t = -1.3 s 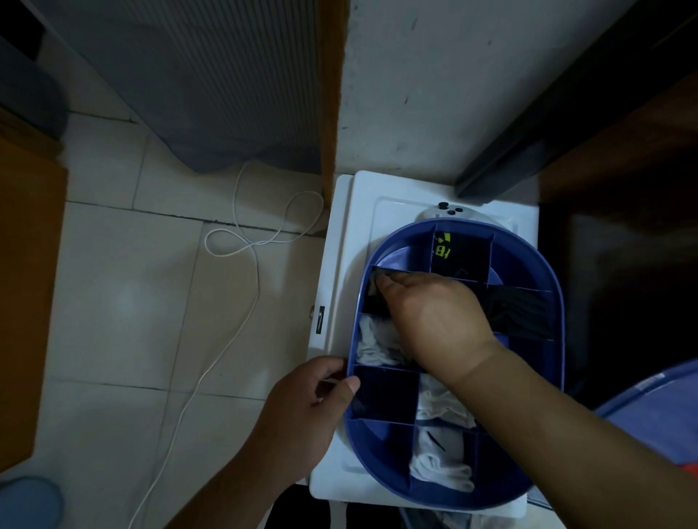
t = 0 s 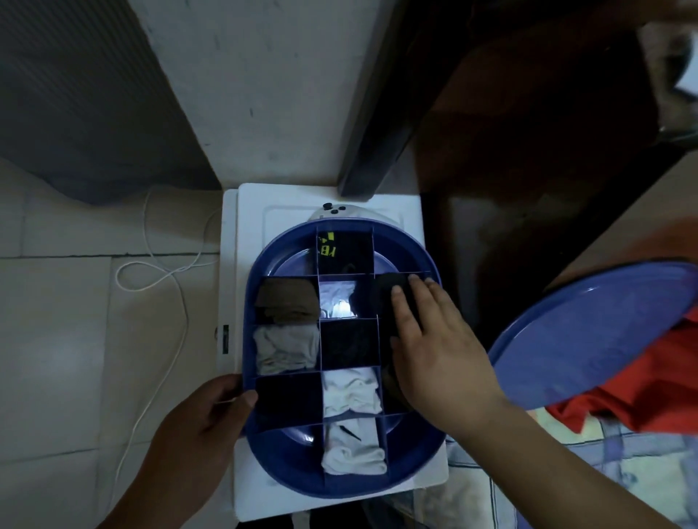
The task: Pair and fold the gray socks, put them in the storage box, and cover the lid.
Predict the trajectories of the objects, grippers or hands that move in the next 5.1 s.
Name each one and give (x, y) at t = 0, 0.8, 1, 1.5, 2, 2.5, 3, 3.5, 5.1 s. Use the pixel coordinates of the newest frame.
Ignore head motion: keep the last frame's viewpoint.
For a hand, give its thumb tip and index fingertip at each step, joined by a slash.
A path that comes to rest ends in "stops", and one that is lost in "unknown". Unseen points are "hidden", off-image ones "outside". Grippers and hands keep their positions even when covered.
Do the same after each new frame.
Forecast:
left hand: (251, 392)/(258, 384) (250, 392)/(261, 382) (248, 389)/(256, 382) (251, 386)/(268, 389) (251, 385)/(267, 386) (250, 386)/(264, 385) (250, 387)/(265, 383) (250, 387)/(264, 387) (265, 400)/(270, 393)
right hand: (397, 341)/(405, 295) (391, 302)/(400, 297) (386, 300)/(391, 284) (414, 401)/(423, 367) (445, 407)/(420, 399) (432, 424)/(414, 392) (366, 456)/(395, 386) (361, 458)/(382, 381) unknown

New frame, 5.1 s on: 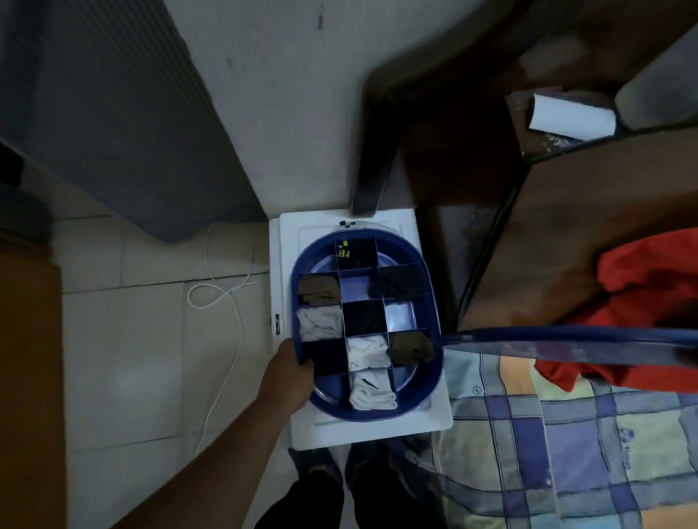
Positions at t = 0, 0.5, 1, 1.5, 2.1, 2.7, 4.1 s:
blue oval plastic lid: hidden (396, 296) (371, 324) (368, 320) (366, 327) (364, 324) (365, 321)
left hand: (307, 358)/(310, 352) (304, 343)/(313, 345) (282, 325)/(305, 331) (291, 340)/(305, 332) (338, 277)/(317, 242) (336, 316)/(312, 278) (340, 372)/(295, 335)

